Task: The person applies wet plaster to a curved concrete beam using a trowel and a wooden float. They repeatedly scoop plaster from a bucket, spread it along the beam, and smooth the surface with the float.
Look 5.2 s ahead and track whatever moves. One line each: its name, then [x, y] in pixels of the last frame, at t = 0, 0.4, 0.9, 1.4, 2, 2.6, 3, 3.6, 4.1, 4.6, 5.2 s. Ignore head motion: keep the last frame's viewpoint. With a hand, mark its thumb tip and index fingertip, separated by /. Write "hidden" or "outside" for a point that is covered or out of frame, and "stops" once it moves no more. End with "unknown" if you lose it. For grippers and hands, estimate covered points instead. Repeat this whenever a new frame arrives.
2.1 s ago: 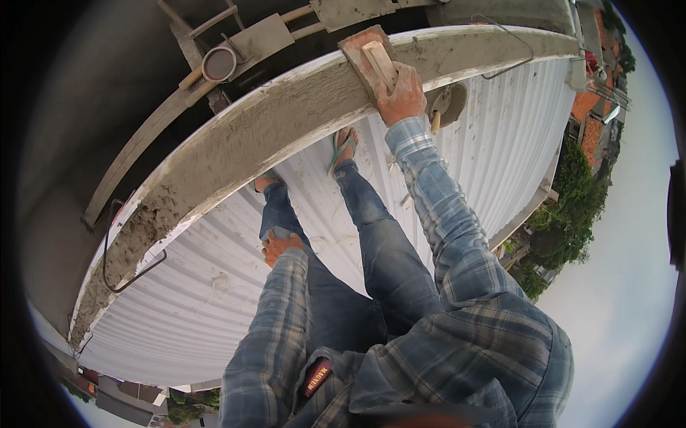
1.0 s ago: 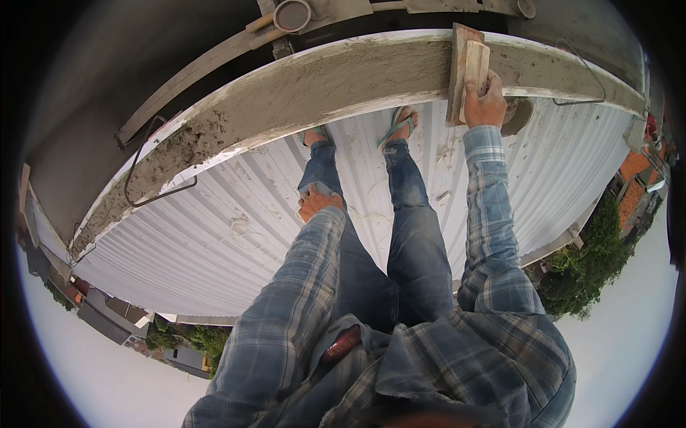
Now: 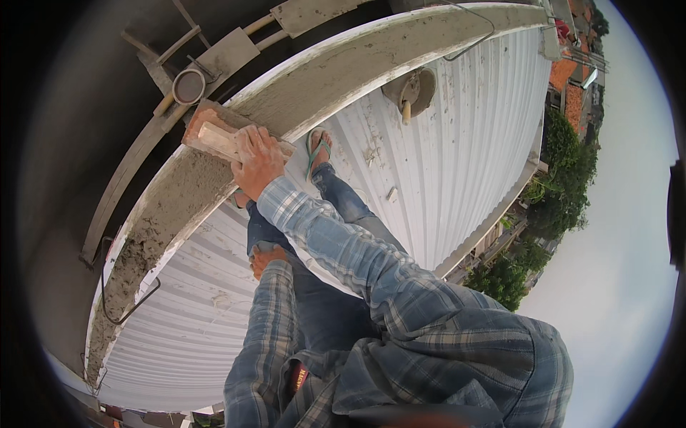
wooden plastering float: [230, 136] [434, 29] [374, 59] [306, 101] [348, 78] [209, 176] [181, 199] [155, 218] [236, 126] [458, 91] [377, 172]
left hand: [276, 245]/[254, 244] [276, 247]/[253, 245] [277, 248]/[254, 245] [277, 250]/[256, 249] [278, 248]/[256, 247] [281, 251]/[264, 250] [282, 252]/[266, 253] [282, 251]/[270, 252] [276, 244]/[256, 249] [311, 213]/[294, 212] [367, 194]/[367, 189]
right hand: [239, 160]/[242, 138] [436, 42]/[447, 33] [384, 61]/[393, 50] [320, 106]/[327, 85] [371, 72]/[381, 56] [211, 187]/[219, 159] [178, 214]/[189, 181] [161, 232]/[156, 207] [248, 147]/[246, 122] [464, 98]/[452, 87] [401, 128]/[406, 137]

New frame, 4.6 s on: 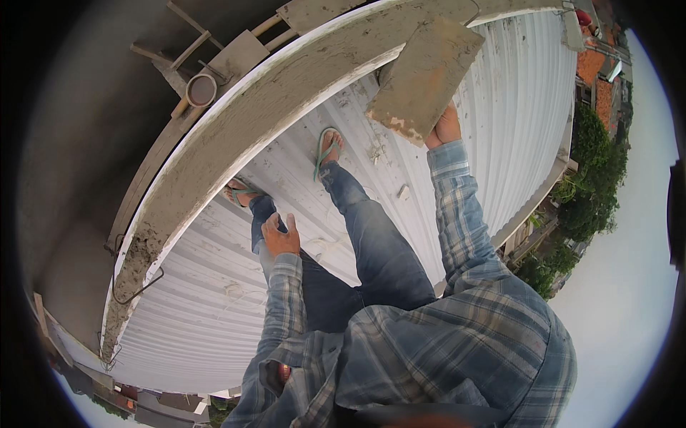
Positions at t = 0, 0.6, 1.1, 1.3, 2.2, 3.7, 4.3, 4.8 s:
wooden plastering float: [424, 81] [355, 174] [357, 154] [360, 123] [311, 97] [305, 78] [306, 91] [305, 105]
metal trowel with wooden handle: [406, 95] [406, 95] [429, 115] [444, 119] [350, 151] [416, 130] [405, 154] [398, 101]
left hand: [290, 216]/[276, 215] [339, 198]/[344, 192] [333, 181]/[338, 172] [334, 148]/[344, 140] [287, 118]/[302, 108] [281, 109]/[294, 95] [288, 122]/[297, 107] [284, 130]/[289, 114]
right hand: [432, 88]/[419, 77] [399, 123]/[407, 131] [411, 135]/[417, 134] [424, 157]/[430, 147] [363, 187]/[364, 156] [411, 165]/[395, 169] [391, 189]/[397, 166] [386, 142]/[393, 124]

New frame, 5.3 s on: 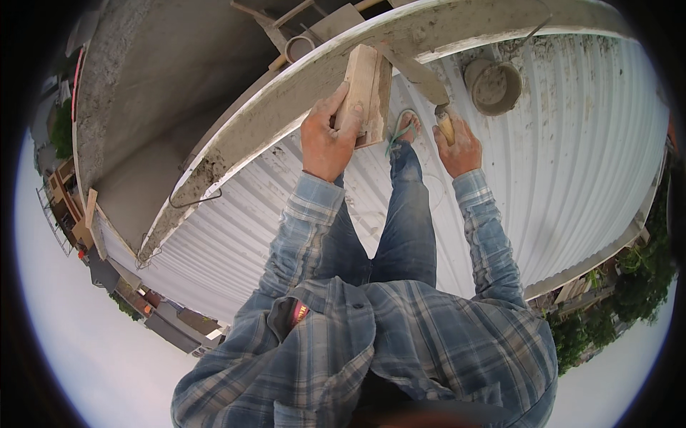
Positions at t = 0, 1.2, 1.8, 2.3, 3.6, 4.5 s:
wooden plastering float: [367, 96] [359, 89] [351, 153] [419, 126] [403, 29] [277, 108]
metal trowel with wooden handle: [431, 90] [468, 98] [501, 119] [490, 96] stops
left hand: [355, 111]/[343, 86] [341, 104]/[353, 87] [324, 163]/[319, 153] [395, 157]/[413, 156] [285, 255]/[287, 254] [284, 262]/[289, 260]
right hand: [439, 132]/[448, 115] [463, 137]/[474, 121] [487, 125]/[486, 127] [428, 138]/[411, 132] [410, 49]/[421, 36] [282, 121]/[294, 105]

